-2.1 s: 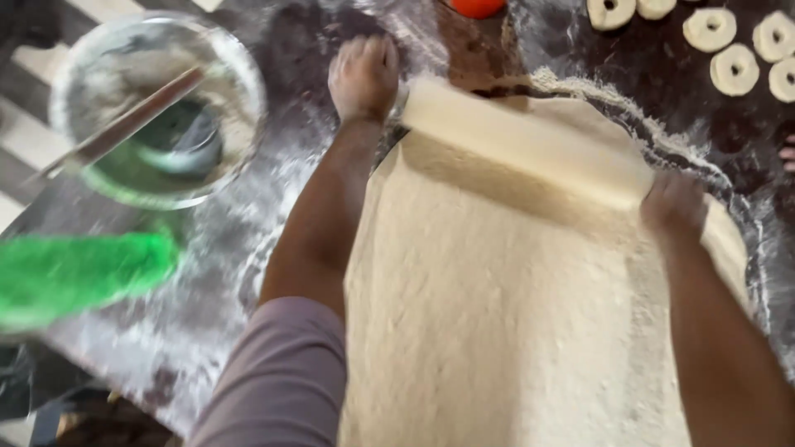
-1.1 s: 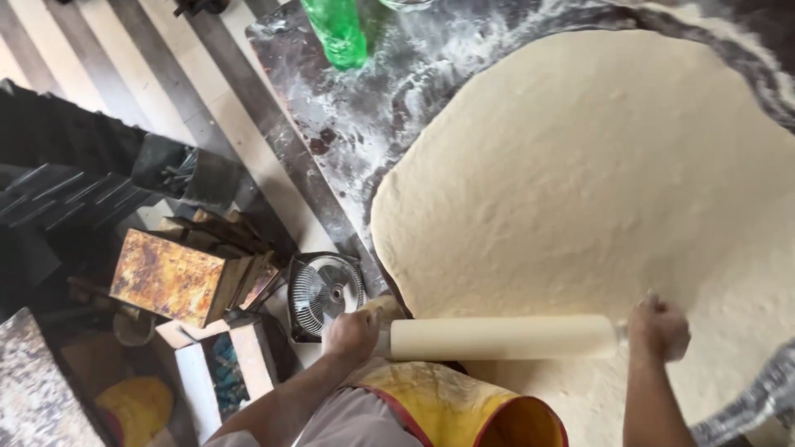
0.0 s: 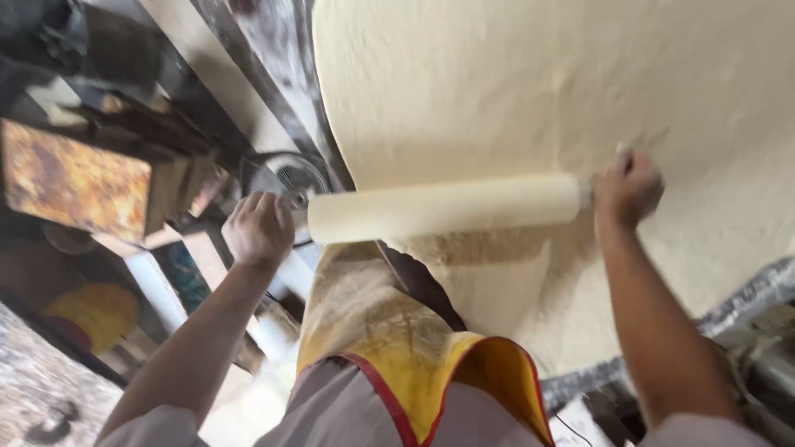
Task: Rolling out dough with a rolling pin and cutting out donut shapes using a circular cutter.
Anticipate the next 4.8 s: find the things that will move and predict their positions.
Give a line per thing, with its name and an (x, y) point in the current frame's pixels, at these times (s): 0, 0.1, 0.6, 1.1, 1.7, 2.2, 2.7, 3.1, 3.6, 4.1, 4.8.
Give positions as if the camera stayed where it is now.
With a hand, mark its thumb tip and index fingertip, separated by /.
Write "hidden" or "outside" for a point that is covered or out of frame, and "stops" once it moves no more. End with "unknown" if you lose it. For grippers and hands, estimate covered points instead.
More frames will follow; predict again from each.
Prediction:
white rolling pin: (443, 209) (453, 264) (486, 254) (486, 311) (469, 35) (462, 29) (446, 317) (490, 278) (547, 237) (669, 154) (475, 321)
left hand: (280, 192)/(276, 204) (299, 235)/(296, 246) (359, 197)/(348, 211) (360, 264)/(355, 282) (264, 41)/(272, 73) (269, 34)/(266, 49) (326, 247)/(317, 255) (399, 160)/(384, 183) (484, 80)/(458, 102) unknown
right hand: (625, 147)/(615, 168) (624, 227)/(617, 244) (627, 263)/(621, 275) (610, 297)/(606, 307) outside outside (580, 320)/(579, 329) (596, 340)/(582, 355) (641, 330)/(622, 337) (772, 286)/(747, 288) (565, 392)/(548, 405)

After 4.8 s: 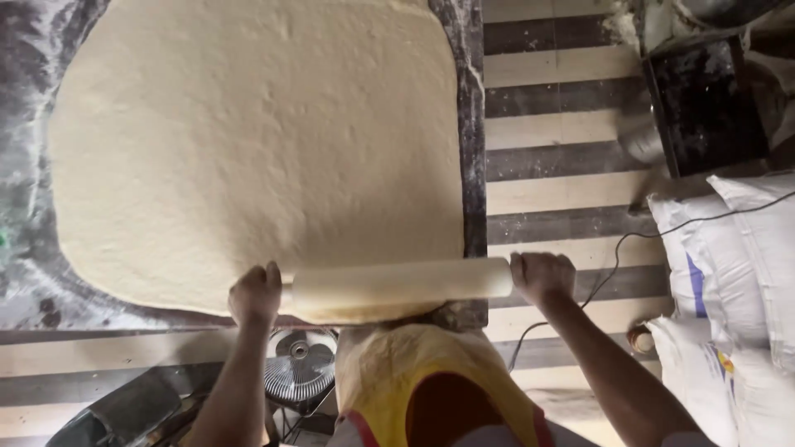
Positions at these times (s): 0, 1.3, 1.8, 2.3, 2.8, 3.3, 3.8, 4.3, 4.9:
white rolling pin: (401, 283) (375, 48) (392, 276) (282, 170) (374, 276) (414, 256) (330, 142) (164, 20) (466, 101)
right hand: (514, 256)/(526, 276) outside/(503, 5) (491, 196)/(503, 200) (359, 90)/(375, 96) (427, 172)/(444, 167) (454, 150)/(467, 151) (367, 22)/(371, 20) outside outside

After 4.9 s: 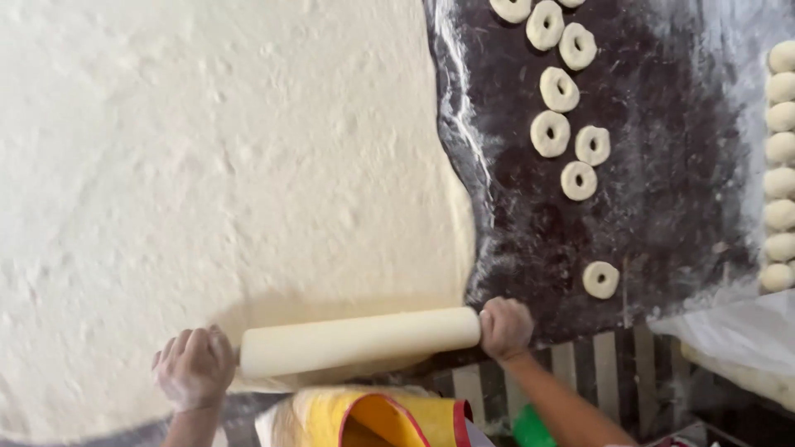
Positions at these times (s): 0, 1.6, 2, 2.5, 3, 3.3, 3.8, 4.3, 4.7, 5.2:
white rolling pin: (360, 340) (386, 370) (306, 118) outside (364, 275) (373, 321) (326, 261) (341, 120) (309, 423) outside
left hand: (210, 320)/(211, 343) (212, 387)/(220, 404) (64, 33)/(72, 60) outside (198, 298)/(204, 310) (209, 344)/(216, 361) (98, 243)/(105, 264) (58, 223)/(60, 234) outside outside
right hand: (486, 304)/(490, 307) (474, 292)/(485, 300) (461, 138)/(464, 140) (464, 20)/(464, 29) (464, 234)/(465, 233) (462, 259)/(471, 270) (457, 211)/(463, 212) (403, 107)/(401, 94) (433, 333)/(433, 326) (418, 378)/(426, 371)

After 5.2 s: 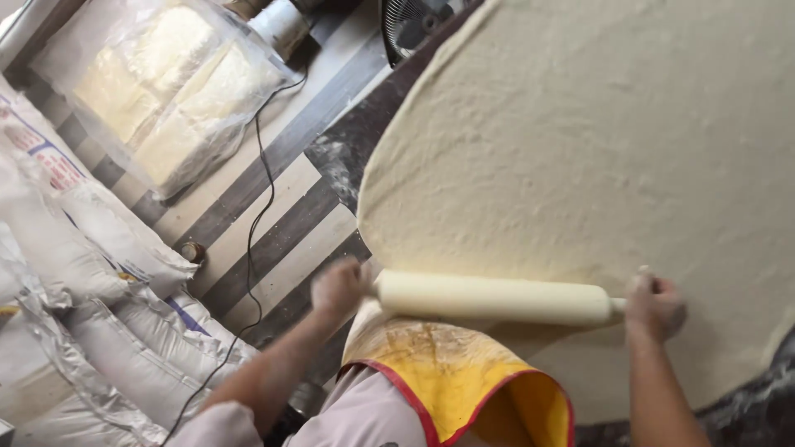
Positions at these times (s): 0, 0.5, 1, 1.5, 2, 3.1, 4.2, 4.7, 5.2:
white rolling pin: (493, 299) (507, 159) (510, 200) (579, 317) (600, 370) outside stops
large sheet of dough: (602, 161) (602, 161) (602, 161) (602, 161) (602, 161) (602, 161) (784, 134) (786, 151) outside
left hand: (366, 262)/(359, 278) (335, 128)/(331, 149) (373, 162)/(366, 174) (472, 229)/(456, 226) (499, 292)/(506, 267) (552, 307)/(560, 302) (527, 69)/(492, 17) (537, 128)/(535, 127) (506, 9)/outside
right hand: (641, 274)/(638, 282) (722, 124)/(703, 142) (710, 166)/(697, 182) outside/(765, 405) outside outside outside (782, 427)/(773, 421) outside

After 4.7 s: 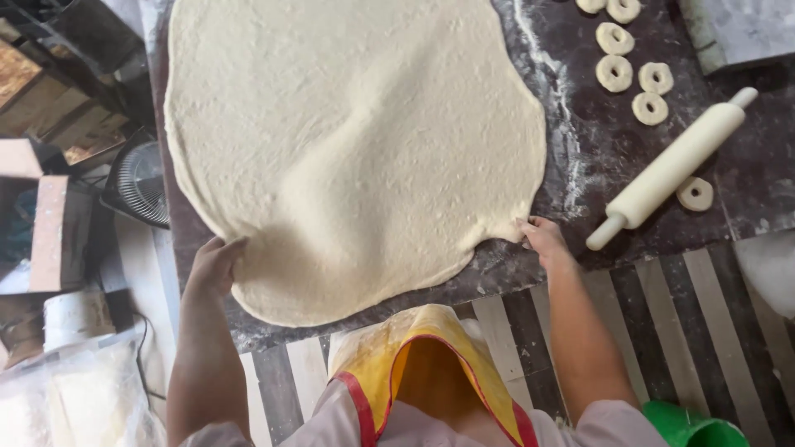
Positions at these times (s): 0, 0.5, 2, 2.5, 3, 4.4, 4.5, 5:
large sheet of dough: (354, 137) (339, 113) (294, 51) (303, 23) (311, 51) (363, 86) (359, 89) (398, 80)
left hand: (237, 237)/(241, 236) (144, 210)/(142, 206) outside outside outside (264, 216)/(260, 210) (261, 227)/(258, 217) (173, 343)/(175, 334)
right hand: (517, 222)/(516, 224) (539, 223)/(541, 224) unknown

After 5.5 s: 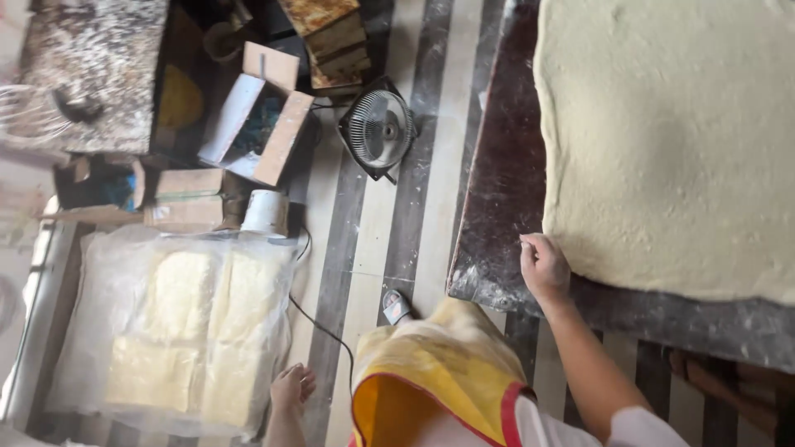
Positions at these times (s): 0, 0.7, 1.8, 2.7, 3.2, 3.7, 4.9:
large sheet of dough: (677, 137) (677, 137) (652, 67) (647, 0) (607, 79) (611, 24) outside
left hand: (301, 360)/(304, 360) (315, 160)/(316, 165) outside outside outside outside outside
right hand: (524, 246)/(522, 241) (488, 186)/(493, 181) outside outside (489, 142)/(469, 174) (437, 205)/(446, 206) outside/(605, 17)

